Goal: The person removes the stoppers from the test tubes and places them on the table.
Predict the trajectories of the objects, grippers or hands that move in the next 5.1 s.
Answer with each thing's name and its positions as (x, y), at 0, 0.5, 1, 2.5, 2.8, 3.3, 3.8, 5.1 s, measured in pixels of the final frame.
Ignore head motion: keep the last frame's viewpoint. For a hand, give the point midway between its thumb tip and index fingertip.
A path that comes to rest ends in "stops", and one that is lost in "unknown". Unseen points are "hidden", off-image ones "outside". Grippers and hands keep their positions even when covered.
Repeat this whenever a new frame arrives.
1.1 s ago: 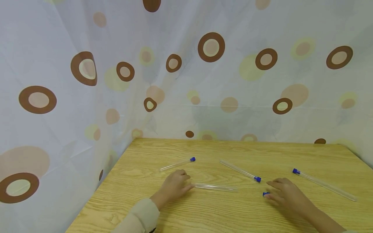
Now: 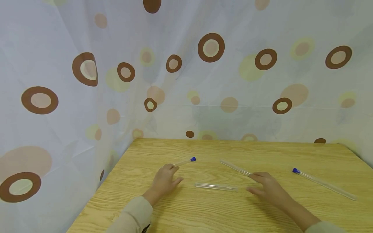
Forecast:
left hand: (185, 171) (179, 170) (176, 168) (171, 167) (170, 167) (170, 168) (171, 168) (173, 172)
right hand: (249, 180) (240, 179) (235, 178) (218, 169) (214, 169) (210, 168) stops

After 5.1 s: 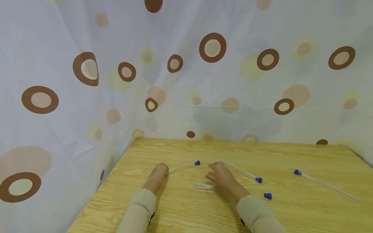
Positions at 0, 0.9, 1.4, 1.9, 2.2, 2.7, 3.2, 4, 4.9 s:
clear glass test tube: (180, 168) (183, 171) (187, 170) (190, 169) (192, 168) (196, 169) (198, 169) (202, 169) (206, 174)
blue stopper: (198, 163) (201, 167) (205, 166) (209, 167) (211, 167) (215, 168) (218, 169) (223, 170) (227, 177)
left hand: (174, 172) (175, 172) (178, 171) (180, 168) (182, 168) (185, 168) (187, 168) (191, 167) (193, 171)
right hand: (210, 169) (211, 167) (211, 167) (212, 167) (213, 166) (216, 167) (219, 170) (224, 172) (227, 178)

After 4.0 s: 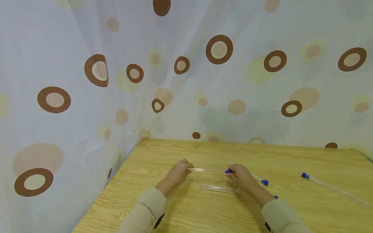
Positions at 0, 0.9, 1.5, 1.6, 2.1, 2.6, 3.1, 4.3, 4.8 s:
clear glass test tube: (207, 170) (211, 175) (216, 177) (217, 178) (219, 180) (223, 184) (225, 189) (230, 197) (232, 199)
blue stopper: (228, 172) (232, 178) (237, 180) (238, 181) (242, 183) (246, 187) (248, 191) (254, 200) (257, 203)
left hand: (196, 168) (199, 172) (204, 175) (204, 175) (207, 177) (210, 180) (211, 184) (215, 192) (217, 195)
right hand: (230, 174) (232, 179) (237, 181) (238, 181) (242, 184) (245, 189) (247, 193) (252, 200) (255, 203)

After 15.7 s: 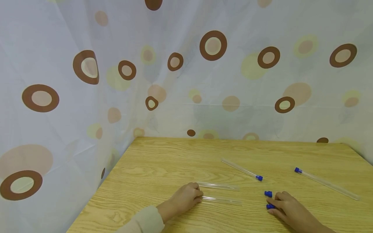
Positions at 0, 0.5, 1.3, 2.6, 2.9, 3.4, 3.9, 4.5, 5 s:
left hand: (206, 196) (205, 196) (208, 192) (211, 180) (212, 178) (216, 175) (218, 172) (219, 170) (219, 168)
right hand: (267, 201) (267, 201) (268, 203) (268, 192) (266, 189) (266, 185) (264, 181) (260, 179) (259, 177)

